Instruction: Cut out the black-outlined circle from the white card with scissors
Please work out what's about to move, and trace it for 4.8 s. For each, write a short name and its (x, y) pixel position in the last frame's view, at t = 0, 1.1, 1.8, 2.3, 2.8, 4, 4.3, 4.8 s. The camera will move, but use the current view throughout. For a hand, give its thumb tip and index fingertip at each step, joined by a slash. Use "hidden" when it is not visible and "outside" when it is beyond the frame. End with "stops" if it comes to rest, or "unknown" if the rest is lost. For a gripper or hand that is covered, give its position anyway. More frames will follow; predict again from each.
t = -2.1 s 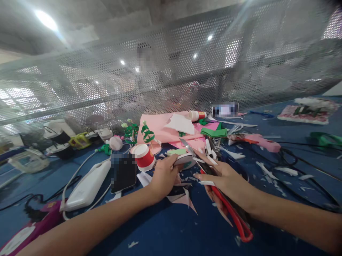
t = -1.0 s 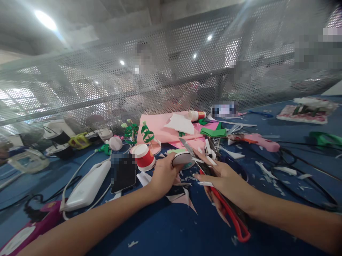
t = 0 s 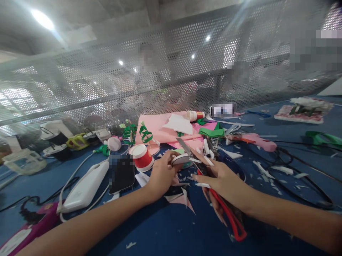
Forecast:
right hand: (195, 177)/(194, 150) (197, 168)/(200, 146) (195, 172)/(196, 149) (195, 172)/(199, 149) (195, 172)/(198, 149) (196, 175)/(195, 151) stops

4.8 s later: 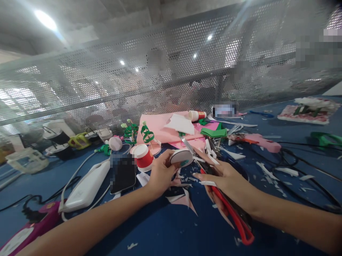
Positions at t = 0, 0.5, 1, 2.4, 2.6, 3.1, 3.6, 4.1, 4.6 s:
white card circle with black outline: (182, 159) (181, 159) (181, 159) (180, 154) (178, 153) (178, 154) (179, 155) (181, 156) (182, 156)
red and black scissors: (220, 191) (219, 190) (218, 191) (220, 129) (214, 144) (219, 147) (212, 172) (213, 175) (216, 176)
left hand: (180, 165)/(180, 159) (180, 165)/(181, 158) (179, 164)/(182, 157) (183, 169)/(175, 145) (182, 167)/(172, 142) (180, 160)/(174, 149) (179, 162)/(178, 151) (181, 162)/(182, 154) (182, 163)/(186, 155)
right hand: (197, 176)/(199, 152) (199, 178)/(197, 152) (197, 178)/(197, 150) (220, 138)/(219, 119) (215, 144)/(209, 132) (210, 143)/(204, 137) (197, 163)/(193, 145) stops

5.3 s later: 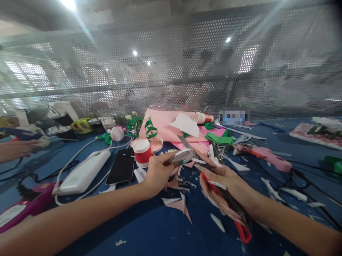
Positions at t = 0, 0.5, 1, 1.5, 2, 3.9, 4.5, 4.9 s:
red and black scissors: (217, 185) (216, 186) (216, 185) (216, 187) (216, 188) (214, 188) (212, 191) (216, 181)
left hand: (180, 163)/(185, 154) (180, 164)/(184, 159) (179, 162)/(183, 157) (179, 165)/(187, 160) (179, 165)/(186, 163) (177, 164)/(182, 162) (178, 165)/(180, 168) (183, 161)/(181, 156)
right hand: (201, 170)/(195, 150) (200, 171)/(194, 150) (200, 171)/(197, 151) (199, 172)/(196, 150) (198, 174)/(195, 151) (197, 176)/(194, 153) (195, 178)/(193, 153) (202, 167)/(193, 157)

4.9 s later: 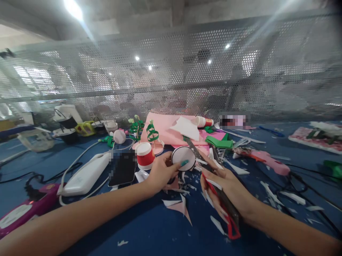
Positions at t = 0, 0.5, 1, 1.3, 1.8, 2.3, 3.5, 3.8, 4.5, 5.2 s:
red and black scissors: (215, 183) (218, 185) (220, 185) (217, 186) (217, 185) (218, 187) (218, 189) (218, 190) (218, 189) (216, 192)
left hand: (184, 164)/(182, 159) (184, 163)/(180, 155) (181, 160)/(179, 152) (180, 160)/(180, 146) (179, 159)/(176, 150) (178, 162)/(177, 159) (179, 166)/(180, 163) (181, 168)/(184, 166) (178, 163)/(182, 158) (181, 167)/(186, 164)
right hand: (202, 170)/(194, 159) (205, 167)/(195, 160) (206, 167)/(197, 153) (203, 171)/(195, 155) (202, 171)/(196, 154) (202, 171)/(196, 154) (200, 172)/(193, 154) (200, 173)/(194, 154) (201, 172)/(193, 155) (198, 178)/(194, 156)

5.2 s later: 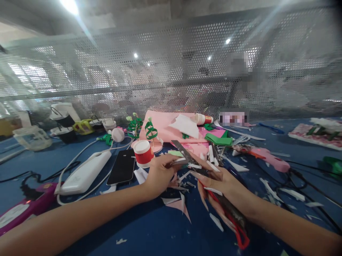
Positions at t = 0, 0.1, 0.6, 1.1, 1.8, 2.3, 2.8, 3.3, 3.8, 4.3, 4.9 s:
left hand: (179, 165)/(185, 161) (179, 164)/(183, 159) (178, 161)/(180, 157) (178, 163)/(182, 157) (178, 164)/(184, 158) (181, 163)/(181, 154) (179, 159)/(178, 153) (178, 160)/(179, 157) (178, 161)/(180, 157) (180, 162)/(181, 160) (180, 165)/(183, 163)
right hand: (196, 176)/(193, 154) (198, 172)/(194, 152) (200, 171)/(196, 152) (197, 173)/(193, 153) (196, 174)/(194, 152) (200, 169)/(191, 157) (201, 169)/(197, 151) (199, 170)/(193, 153) stops

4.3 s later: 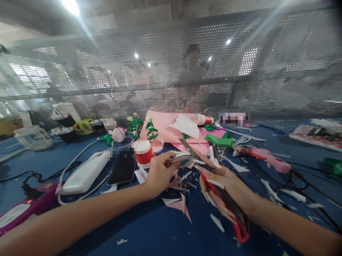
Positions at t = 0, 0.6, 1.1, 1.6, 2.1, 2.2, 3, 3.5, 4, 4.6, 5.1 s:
red and black scissors: (216, 186) (216, 188) (215, 189) (214, 190) (215, 185) (216, 186) (217, 187) (216, 189) (215, 188) (214, 190) (214, 192)
left hand: (180, 162)/(182, 160) (181, 165)/(184, 163) (181, 165)/(183, 166) (180, 164)/(183, 164) (181, 168)/(182, 156) (181, 167)/(183, 156) (179, 166)/(185, 163) (178, 166)/(184, 165) (177, 164)/(184, 162) (177, 165)/(186, 166) (178, 166)/(186, 167)
right hand: (201, 170)/(198, 152) (199, 172)/(195, 153) (198, 172)/(192, 154) (197, 175)/(192, 154) (199, 169)/(189, 159) (199, 169)/(188, 163) (200, 171)/(195, 152) (199, 174)/(194, 152) (199, 172)/(196, 152) (198, 174)/(195, 153) (197, 176)/(195, 153)

